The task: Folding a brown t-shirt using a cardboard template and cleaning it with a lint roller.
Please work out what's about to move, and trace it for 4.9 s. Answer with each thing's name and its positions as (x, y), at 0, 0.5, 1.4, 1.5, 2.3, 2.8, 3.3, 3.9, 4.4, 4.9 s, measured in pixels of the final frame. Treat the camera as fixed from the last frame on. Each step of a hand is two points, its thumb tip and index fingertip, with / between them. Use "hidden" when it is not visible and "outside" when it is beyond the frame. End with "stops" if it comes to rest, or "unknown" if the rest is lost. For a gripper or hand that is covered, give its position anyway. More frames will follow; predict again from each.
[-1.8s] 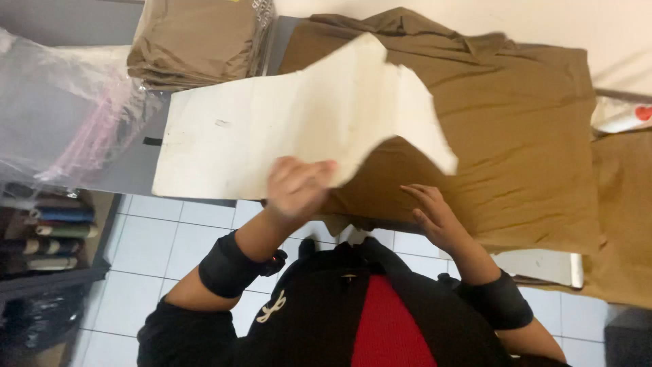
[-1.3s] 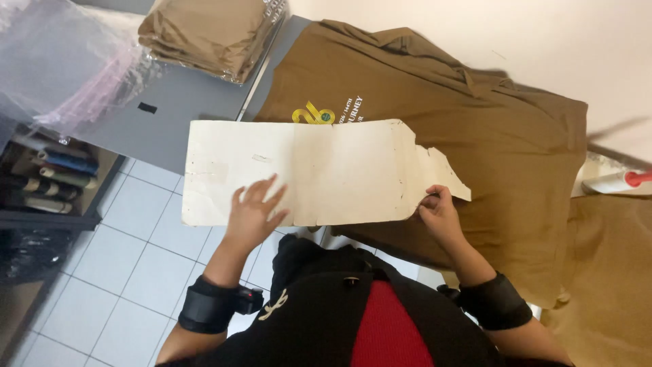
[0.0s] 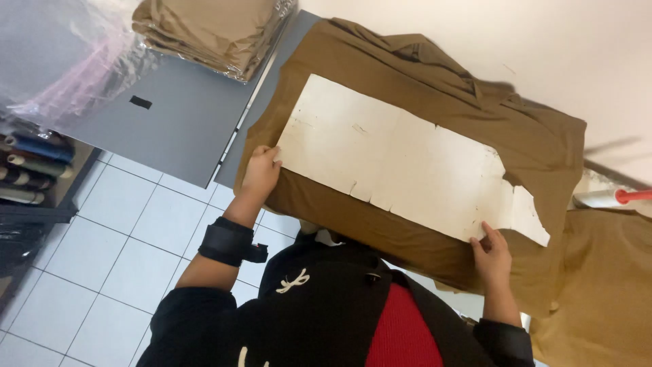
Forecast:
brown long-sleeved t-shirt: (418, 163) (418, 163) (418, 163) (418, 163) (418, 163) (418, 163) (418, 163) (418, 163) (413, 185) (402, 240)
left hand: (280, 162)/(278, 147) (277, 164)/(275, 150) (272, 153)/(270, 139) (263, 148)/(265, 135) (277, 151)/(266, 133) (275, 143)/(266, 132) (272, 142)/(260, 130) (262, 194)/(244, 173) (273, 251)/(274, 239) (290, 267)/(298, 261)
right hand: (472, 241)/(482, 225) (470, 242)/(482, 224) (469, 242)/(480, 224) (473, 244)/(483, 229) (481, 250)/(489, 231) (454, 238)/(454, 216) (445, 233)/(447, 212) (457, 256)/(458, 241) (351, 308)/(346, 303) (275, 336)/(261, 321)

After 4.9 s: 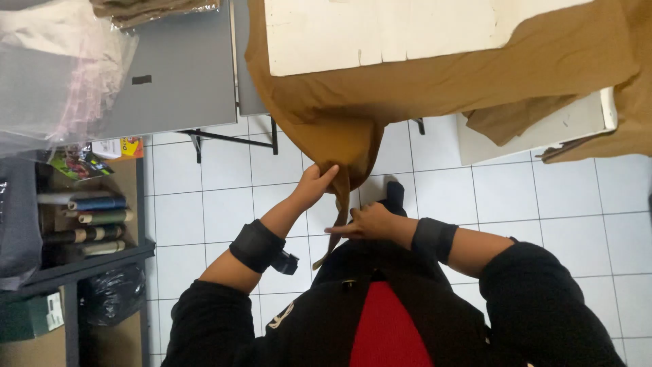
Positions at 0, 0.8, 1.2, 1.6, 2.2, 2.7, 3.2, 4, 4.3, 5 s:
brown long-sleeved t-shirt: (428, 71) (437, 72) (432, 35) (413, 40) (406, 57) (421, 31) (417, 33) (402, 46) (399, 47) (398, 61)
left hand: (335, 167)/(340, 164) (396, 185)/(391, 149) (340, 126)/(361, 104) (222, 79)/(244, 55) outside (270, 89)/(253, 81) (254, 93)/(247, 94) (292, 80)/(259, 59) (289, 78)/(256, 58) (279, 92)/(245, 71)
right hand: (349, 242)/(331, 236) (431, 185)/(417, 174) (525, 123)/(556, 99) (558, 152)/(556, 160) (626, 11)/(603, 14) (534, 69)/(538, 43) (533, 76)/(545, 47) (584, 45)/(597, 48) (596, 50)/(618, 47) (519, 75)/(525, 47)

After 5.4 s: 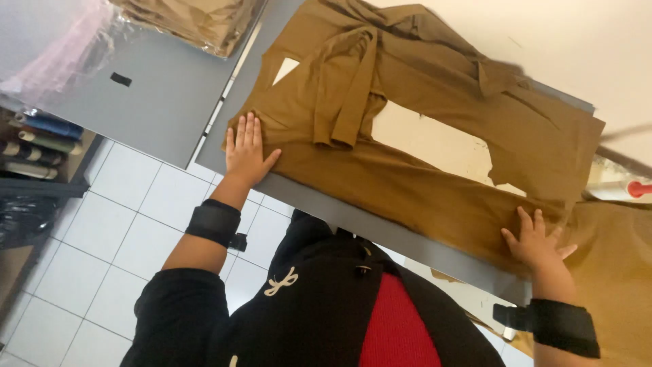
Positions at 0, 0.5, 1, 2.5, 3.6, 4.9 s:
brown long-sleeved t-shirt: (407, 158) (423, 126) (424, 118) (415, 139) (420, 138) (415, 133)
left hand: (278, 150)/(253, 117) (298, 163)/(282, 122) (304, 157)/(288, 117) (289, 149)/(275, 112) (294, 142)/(280, 107) (390, 95)/(392, 88)
right hand: (502, 228)/(521, 205) (360, 145)/(376, 145) (397, 117)/(403, 115) (501, 205)/(514, 201) (514, 232)/(527, 193) (502, 241)/(515, 199)

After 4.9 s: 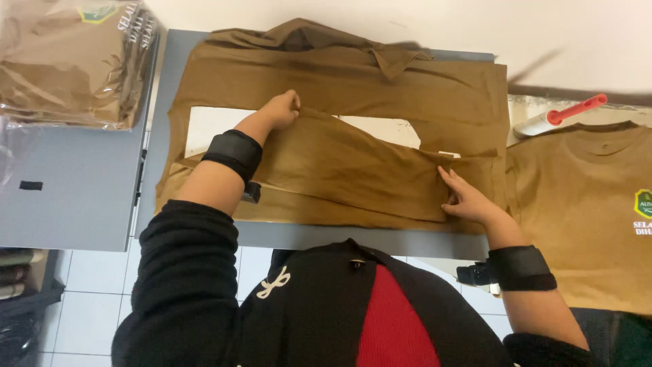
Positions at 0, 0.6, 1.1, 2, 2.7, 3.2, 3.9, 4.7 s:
brown long-sleeved t-shirt: (336, 138) (339, 132) (343, 148) (343, 148) (343, 148) (343, 148) (343, 148) (341, 160)
lint roller with red handle: (553, 118) (553, 118) (553, 118) (583, 149) (476, 253) (330, 203) (470, 197) (475, 170)
left hand: (296, 112)/(296, 106) (262, 130)/(262, 101) (227, 189)/(207, 162) (215, 193)/(198, 169) (212, 203)/(190, 180) (231, 213)/(211, 178) (227, 214)/(209, 180) (312, 144)/(320, 132)
right hand: (444, 208)/(440, 166) (446, 206)/(441, 164) (460, 210)/(454, 170) (582, 165)/(590, 164) (466, 273)/(478, 268) (334, 233)/(344, 218) (461, 221)/(476, 218) (449, 199)/(463, 199)

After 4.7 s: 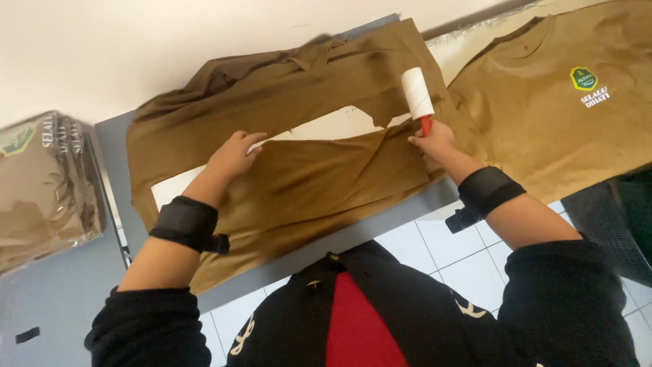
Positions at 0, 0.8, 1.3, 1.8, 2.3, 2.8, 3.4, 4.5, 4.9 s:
brown long-sleeved t-shirt: (301, 153) (305, 148) (316, 132) stops
lint roller with red handle: (420, 104) (425, 106) (340, 169) (300, 183) (442, 106) (519, 41) (498, 7) (467, 22) (467, 22)
left hand: (260, 148)/(263, 135) (260, 143)/(255, 126) (222, 239)/(197, 216) (226, 233)/(201, 209) (224, 231)/(197, 207) (221, 228)/(197, 202) (226, 232)/(208, 213) (224, 227)/(204, 206) (225, 227)/(204, 208)
right hand: (410, 139)/(422, 134) (417, 141)/(431, 134) (359, 194)/(361, 175) (334, 201)/(321, 183) (448, 133)/(455, 115) (519, 73)/(525, 59) (496, 11)/outside (417, 136)/(432, 129) (421, 133)/(430, 126)

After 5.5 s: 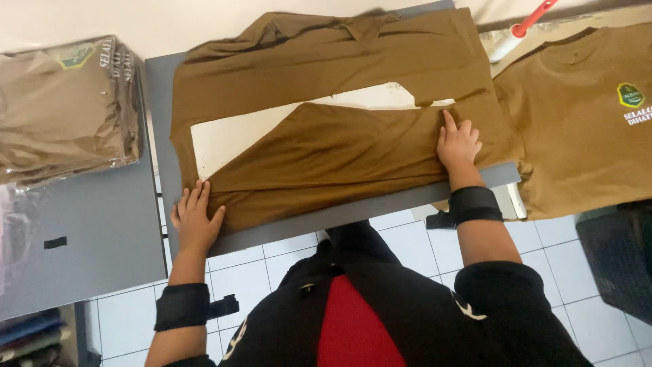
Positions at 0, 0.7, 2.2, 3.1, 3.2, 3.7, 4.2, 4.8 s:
brown long-sleeved t-shirt: (336, 120) (344, 134) (304, 148) (301, 142) (298, 145) (307, 148) (304, 152) (280, 135)
left hand: (223, 209)/(207, 183) (315, 121)/(302, 121) (304, 39)/(310, 34) outside outside unknown
right hand: (441, 130)/(446, 112) (439, 142)/(451, 123) (350, 55)/(368, 64) (422, 22)/(414, 16) (440, 24)/(423, 3) (456, 25)/(457, 9) (465, 147)/(462, 137) (263, 252)/(225, 201)

